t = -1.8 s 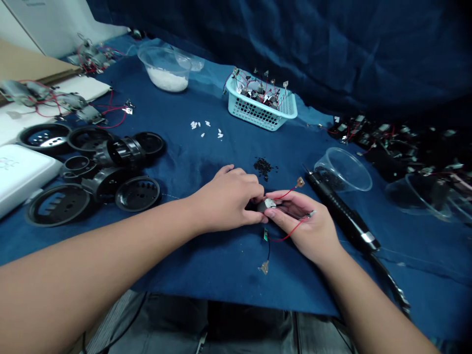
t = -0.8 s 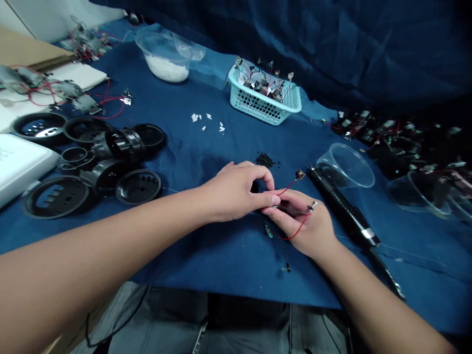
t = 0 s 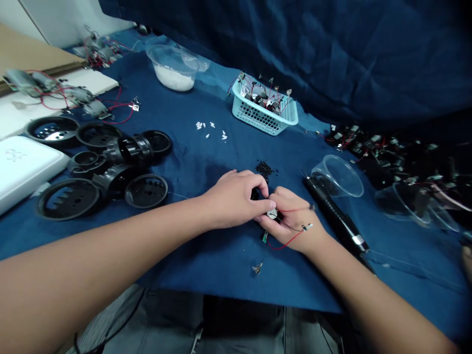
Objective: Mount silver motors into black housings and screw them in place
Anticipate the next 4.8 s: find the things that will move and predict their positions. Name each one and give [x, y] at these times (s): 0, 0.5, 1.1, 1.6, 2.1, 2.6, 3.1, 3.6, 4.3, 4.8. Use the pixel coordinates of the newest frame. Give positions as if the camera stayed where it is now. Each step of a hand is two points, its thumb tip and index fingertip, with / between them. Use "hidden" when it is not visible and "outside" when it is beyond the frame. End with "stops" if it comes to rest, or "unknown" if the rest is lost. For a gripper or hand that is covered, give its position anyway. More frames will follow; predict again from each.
silver motor with wires: [272, 213] [274, 214] [273, 213] [274, 211] hidden hidden hidden hidden [273, 208] [283, 189]
left hand: [273, 205]/[266, 200] [277, 206]/[263, 197] [269, 209]/[271, 200] [269, 210]/[267, 196] [273, 211]/[268, 196] [273, 210]/[270, 196] [275, 210]/[269, 196] [275, 212]/[270, 197] [276, 194]/[273, 195] [259, 173]/[269, 181]
right hand: [255, 218]/[266, 218] [263, 215]/[272, 220] [258, 214]/[272, 219] [260, 214]/[275, 219] [258, 212]/[273, 219] [256, 214]/[271, 221] [257, 212]/[269, 220] [255, 213]/[268, 220] [257, 205]/[266, 214] [286, 175]/[279, 196]

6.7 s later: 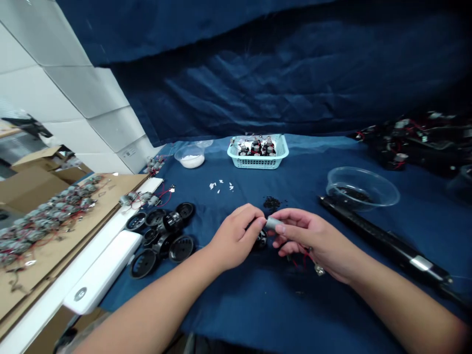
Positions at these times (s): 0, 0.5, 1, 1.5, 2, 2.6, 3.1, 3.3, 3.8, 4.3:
silver motor with wires: [273, 224] [289, 208] [278, 220] [273, 226] [303, 200] [285, 214] [279, 221] [276, 224] [276, 227] [270, 234]
round black housing: [260, 240] [254, 237] [254, 220] [249, 224] [276, 218] [259, 217] [257, 223] [257, 226] [259, 232] [255, 229]
left hand: [263, 219]/[262, 229] [267, 259]/[258, 228] [264, 234]/[258, 203] [260, 221]/[266, 212] [274, 234]/[279, 216] [267, 230]/[262, 205] [269, 235]/[259, 210] [269, 237]/[260, 214] [269, 244]/[270, 219] [255, 230]/[265, 221]
right hand: [272, 227]/[266, 220] [290, 209]/[283, 203] [279, 220]/[271, 219] [272, 228]/[267, 222] [307, 194]/[304, 203] [288, 213]/[282, 213] [283, 217]/[277, 223] [277, 222]/[275, 229] [272, 226]/[272, 228] [267, 237]/[267, 234]

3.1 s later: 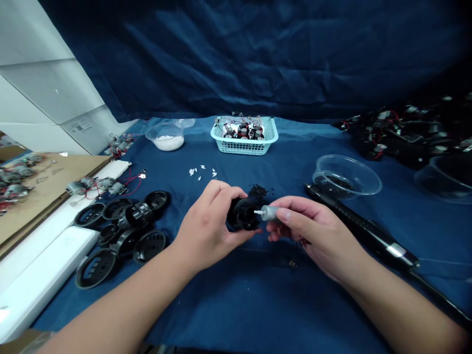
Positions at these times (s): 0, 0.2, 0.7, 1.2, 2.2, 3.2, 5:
silver motor with wires: [269, 213] [265, 216] [265, 219] [258, 227] [259, 233] hidden hidden
round black housing: [243, 214] [243, 218] [246, 226] [242, 224] [249, 231] [260, 254] [277, 276]
left hand: [256, 228]/[246, 200] [256, 230]/[248, 205] [256, 238]/[259, 211] [241, 226]/[253, 213] [242, 227]/[265, 227] [303, 303]/[279, 225] [317, 324]/[308, 262]
right hand: [275, 208]/[267, 215] [267, 214]/[264, 221] [262, 219]/[260, 220] [255, 232]/[254, 227] [253, 240]/[252, 236] [257, 263]/[266, 269] unknown

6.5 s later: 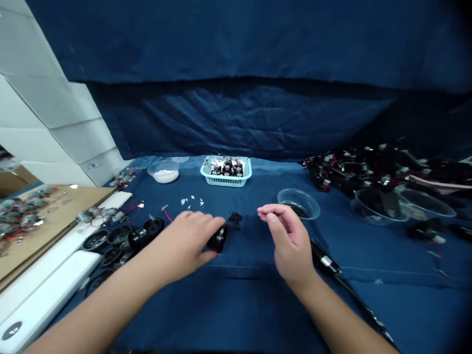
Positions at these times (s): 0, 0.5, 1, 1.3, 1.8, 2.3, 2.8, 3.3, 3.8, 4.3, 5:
round black housing: [218, 238] hidden hidden hidden [229, 247] stops
black electric screwdriver: [321, 258] [321, 258] [304, 252] [324, 265] [395, 233] [338, 208] [315, 214] [302, 218] [312, 220] stops
tiny black screw: hidden hidden hidden hidden hidden hidden hidden hidden [230, 220] [240, 224] [240, 225]
left hand: [216, 251]/[227, 229] [279, 244]/[287, 226] [284, 239]/[290, 234] [299, 254]/[307, 244] [260, 211]/[262, 205] [227, 221]/[229, 219] [226, 220]/[227, 224] [226, 223]/[226, 225] [229, 217]/[229, 215] [238, 227]/[236, 226] [237, 226]/[236, 225]

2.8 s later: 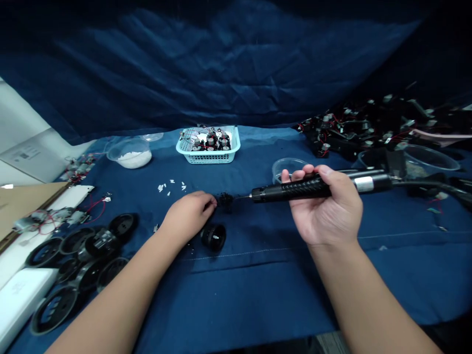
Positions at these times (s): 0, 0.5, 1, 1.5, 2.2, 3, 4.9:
black electric screwdriver: [321, 187] [304, 194] [318, 197] [319, 198] [319, 199] [319, 199] hidden
tiny black screw: hidden hidden [213, 208] [226, 212] [225, 212] [227, 213] hidden
left hand: [212, 205]/[214, 208] [212, 208]/[212, 210] [211, 205]/[211, 202] [223, 216]/[220, 214] [222, 215]/[221, 213] [224, 223]/[220, 196] [228, 255]/[227, 234]
right hand: [320, 165]/[321, 172] [305, 174]/[306, 181] [334, 173]/[329, 179] [346, 174]/[341, 178] [352, 175]/[343, 178] [346, 174]/[343, 180] unknown

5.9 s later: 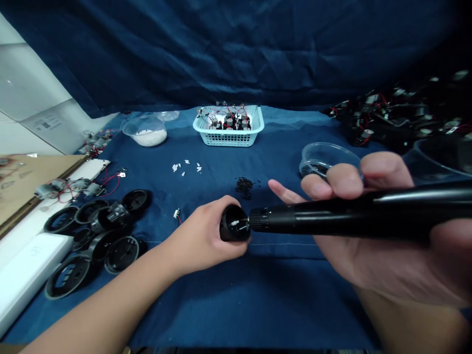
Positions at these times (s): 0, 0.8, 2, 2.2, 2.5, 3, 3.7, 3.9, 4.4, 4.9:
round black housing: [235, 225] [244, 233] [247, 233] [247, 233] [247, 233] [247, 233] [247, 233] [247, 233] [244, 231] [239, 217]
black electric screwdriver: hidden [418, 181] [385, 183] [386, 183] [387, 184] [384, 185] [381, 186] [381, 186] [386, 186] [385, 199]
left hand: [247, 241]/[242, 222] [257, 257]/[245, 218] [246, 203]/[242, 202] [250, 210]/[243, 208] [253, 215]/[246, 205] [252, 214]/[245, 204] [253, 213]/[245, 208] [252, 212]/[245, 207] [262, 256]/[252, 212] [248, 229]/[244, 208]

